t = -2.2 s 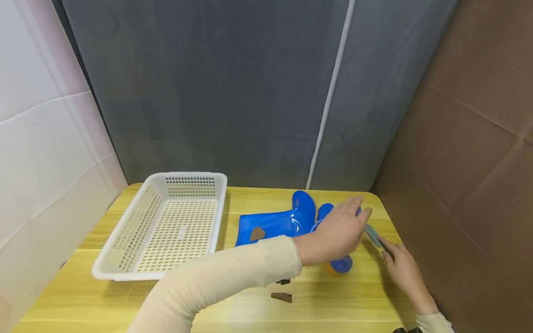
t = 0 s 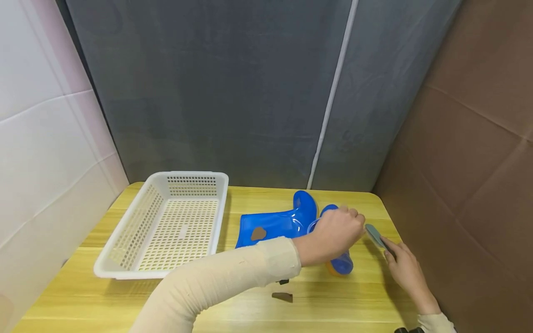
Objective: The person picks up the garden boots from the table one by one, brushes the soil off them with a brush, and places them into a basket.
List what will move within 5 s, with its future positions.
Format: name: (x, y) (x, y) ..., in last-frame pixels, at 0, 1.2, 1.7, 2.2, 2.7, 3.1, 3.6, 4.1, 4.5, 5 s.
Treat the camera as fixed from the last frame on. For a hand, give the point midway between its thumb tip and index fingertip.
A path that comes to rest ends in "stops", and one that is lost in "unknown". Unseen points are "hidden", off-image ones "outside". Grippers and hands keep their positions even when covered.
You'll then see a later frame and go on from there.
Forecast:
blue rubber boot: (340, 248) (346, 245) (352, 243) (351, 243) (358, 254) (359, 254) (359, 253) (359, 253) (359, 254) (365, 255)
grey-blue scrub brush: (378, 240) (379, 239) (394, 231) (397, 225) (395, 225) (393, 225) (393, 226) (391, 224) (393, 225) (397, 225)
left hand: (348, 227) (348, 227) (341, 219) (352, 221) (362, 235) (359, 233) (359, 219) (353, 216) (350, 215) (358, 220)
right hand: (371, 242) (371, 242) (387, 236) (388, 229) (388, 229) (386, 229) (385, 231) (383, 229) (386, 230) (389, 230)

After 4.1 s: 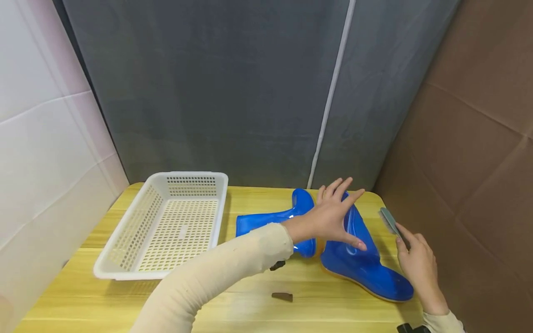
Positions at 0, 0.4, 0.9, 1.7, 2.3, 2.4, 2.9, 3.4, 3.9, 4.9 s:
blue rubber boot: (360, 253) (360, 253) (366, 254) (365, 253) (370, 259) (370, 259) (368, 261) (354, 246) (352, 247) (349, 245)
brown soil patch: hidden hidden hidden hidden hidden hidden (361, 223) (349, 213) (349, 215) (342, 218)
left hand: (353, 216) (350, 215) (358, 220) (352, 213) (355, 219) (354, 220) (347, 223) (333, 209) (335, 211) (321, 214)

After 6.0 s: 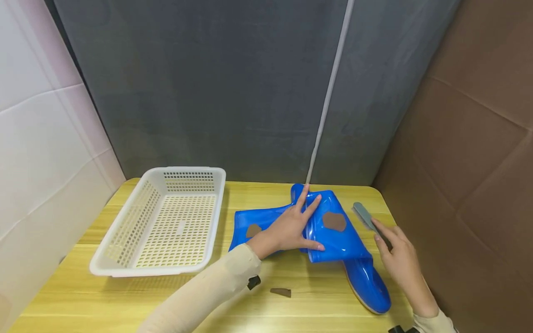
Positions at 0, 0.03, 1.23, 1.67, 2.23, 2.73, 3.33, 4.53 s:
blue rubber boot: (345, 244) (345, 244) (341, 248) (340, 249) (338, 252) stops
grey-blue scrub brush: (367, 219) (366, 219) (346, 223) (346, 226) (343, 233) (343, 233) (342, 231) (335, 242)
brown soil patch: (334, 221) (334, 221) (326, 228) (323, 230) (321, 236) (321, 237) (321, 237) (317, 239)
left hand: (311, 219) (311, 219) (302, 230) (300, 232) (299, 236) stops
right hand: (361, 226) (361, 226) (342, 231) (342, 235) (338, 239) (338, 240) (337, 237) (331, 245)

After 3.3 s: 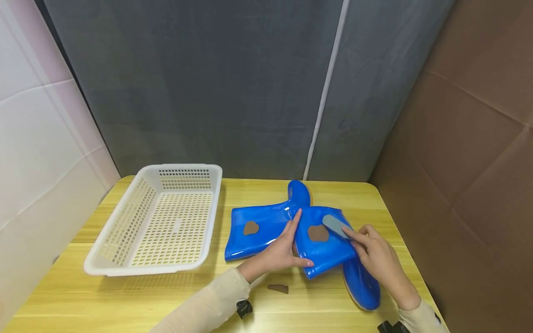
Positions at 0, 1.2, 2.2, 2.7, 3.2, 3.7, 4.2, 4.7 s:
grey-blue scrub brush: (339, 228) (333, 239) (330, 221) (326, 229) (326, 237) (327, 222) (326, 223) (323, 239)
right hand: (334, 233) (328, 242) (328, 222) (324, 227) (323, 234) (324, 224) (322, 223) (321, 237)

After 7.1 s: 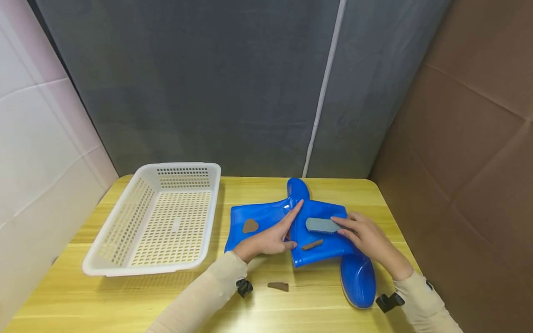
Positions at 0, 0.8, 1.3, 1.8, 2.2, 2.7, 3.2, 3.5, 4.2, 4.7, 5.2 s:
blue rubber boot: (333, 243) (332, 241) (330, 239) (329, 237) (330, 235) (334, 228) (341, 227) (348, 230) (357, 234) stops
grey-blue scrub brush: (326, 226) (319, 251) (316, 265) (318, 274) (320, 274) (320, 281) (321, 284) (322, 285) (325, 285) (327, 276) (326, 271)
brown soil patch: (312, 245) (309, 260) (306, 261) (302, 261) (302, 261) (302, 261) (302, 261) (302, 261) hidden hidden hidden
left hand: (289, 221) (288, 219) (285, 216) (285, 214) (286, 211) (299, 201) (320, 192) (335, 194) (353, 195) (352, 191) (348, 195)
right hand: (322, 226) (316, 249) (313, 261) (316, 269) (318, 271) (318, 277) (320, 279) (321, 280) (323, 280) (322, 274) (318, 272)

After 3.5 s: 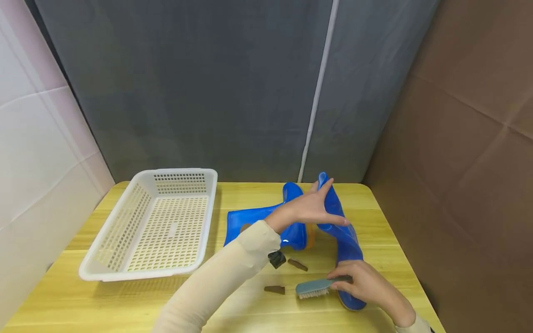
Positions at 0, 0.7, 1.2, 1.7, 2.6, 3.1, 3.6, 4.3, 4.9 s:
blue rubber boot: (341, 233) (350, 237) (352, 238) (353, 237) (352, 236) (354, 236) (354, 233) (358, 231) (359, 225)
grey-blue scrub brush: (317, 288) (320, 288) (322, 278) (321, 274) (331, 286) (340, 284) (345, 286) (350, 284) (350, 278)
left hand: (328, 197) (346, 199) (345, 195) (341, 199) (343, 211) (343, 220) (344, 220) (342, 218) (335, 222)
right hand: (316, 283) (318, 283) (317, 277) (313, 275) (327, 286) (339, 285) (344, 286) (347, 284) (346, 277)

